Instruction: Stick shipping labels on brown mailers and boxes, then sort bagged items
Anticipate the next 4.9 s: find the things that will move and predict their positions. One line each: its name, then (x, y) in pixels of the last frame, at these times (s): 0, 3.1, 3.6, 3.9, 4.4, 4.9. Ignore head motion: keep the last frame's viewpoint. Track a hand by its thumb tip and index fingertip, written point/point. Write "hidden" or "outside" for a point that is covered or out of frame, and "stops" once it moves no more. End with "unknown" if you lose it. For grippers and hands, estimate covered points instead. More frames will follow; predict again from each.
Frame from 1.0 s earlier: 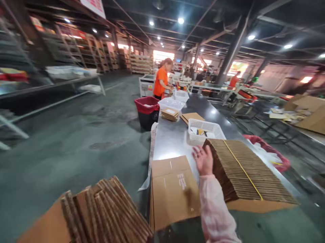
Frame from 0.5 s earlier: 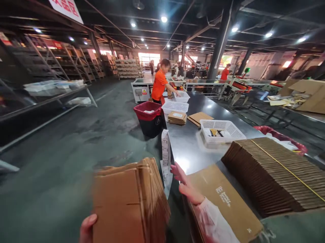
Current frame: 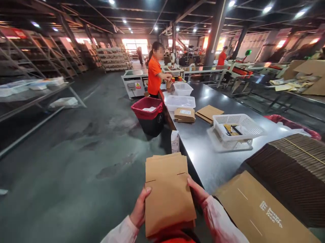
stack of flat brown mailers: (169, 194) (193, 123) stops
strip of white shipping labels: (175, 142) (175, 142) (176, 135) (172, 137) (171, 131) (184, 127)
left hand: (153, 186)/(161, 183) (200, 122)/(200, 126) (174, 132)/(174, 132) (175, 132)/(174, 136) (173, 128)/(171, 129) unknown

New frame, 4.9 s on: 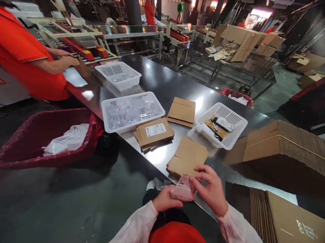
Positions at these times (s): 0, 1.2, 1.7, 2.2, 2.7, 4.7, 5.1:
strip of white shipping labels: (184, 189) hidden hidden (177, 193) (174, 190) (178, 196) (179, 183)
flat brown mailer: hidden (191, 157) (191, 152) (218, 180) (218, 180) hidden hidden
right hand: (190, 175)/(190, 177) (183, 169)/(188, 157) (199, 166)/(203, 160) (176, 199)/(182, 175) (182, 175)/(181, 174) (182, 184)/(180, 176) (182, 172)/(180, 173)

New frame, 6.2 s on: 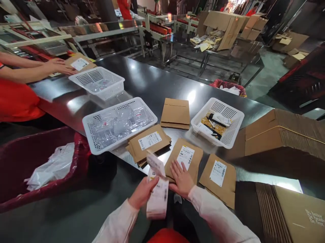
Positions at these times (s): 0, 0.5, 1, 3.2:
strip of white shipping labels: (157, 190) (172, 196) (188, 202) (188, 192)
flat brown mailer: (184, 161) (203, 164) (227, 185) hidden
right hand: (171, 180)/(171, 165) (213, 174)/(217, 169) (188, 194)/(184, 187) (194, 202)/(198, 179)

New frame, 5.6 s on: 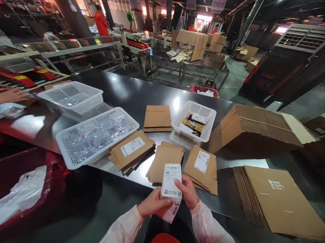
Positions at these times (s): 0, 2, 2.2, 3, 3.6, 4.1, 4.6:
strip of white shipping labels: (171, 192) (172, 182) (177, 191) (161, 184) (143, 184) (154, 190) (166, 197)
flat brown mailer: hidden hidden hidden hidden (165, 161) (179, 161) (200, 163)
left hand: (172, 194)/(175, 189) (167, 158)/(171, 160) unknown
right hand: (177, 180)/(174, 180) (199, 174)/(205, 166) (179, 188)/(183, 171) (168, 157)/(169, 158) (155, 187)/(152, 174) (185, 169)/(191, 162) (167, 185)/(167, 178)

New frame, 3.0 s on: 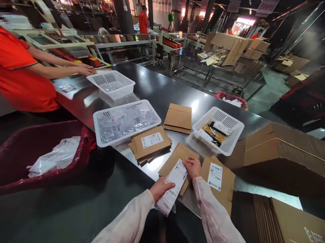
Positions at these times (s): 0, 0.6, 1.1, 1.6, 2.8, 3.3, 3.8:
strip of white shipping labels: (172, 188) (156, 183) (165, 193) (177, 206) (151, 208) (170, 176) hidden
flat brown mailer: hidden (180, 166) (194, 170) (215, 178) (215, 178) (215, 178) hidden
flat brown mailer: hidden hidden hidden hidden (177, 167) (181, 166) (219, 180)
left hand: (177, 185)/(177, 182) (158, 176)/(160, 181) unknown
right hand: (183, 162)/(183, 163) (165, 189)/(163, 175) (199, 180)/(205, 174) (180, 193)/(179, 184) (176, 159)/(183, 151) (183, 183)/(189, 177) (198, 197)/(213, 181)

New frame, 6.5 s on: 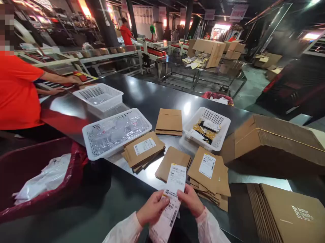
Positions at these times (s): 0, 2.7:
strip of white shipping labels: (169, 201) (154, 214)
left hand: (170, 199)/(174, 197) (158, 199)/(159, 200)
right hand: (178, 189)/(173, 186) (157, 197)/(157, 196)

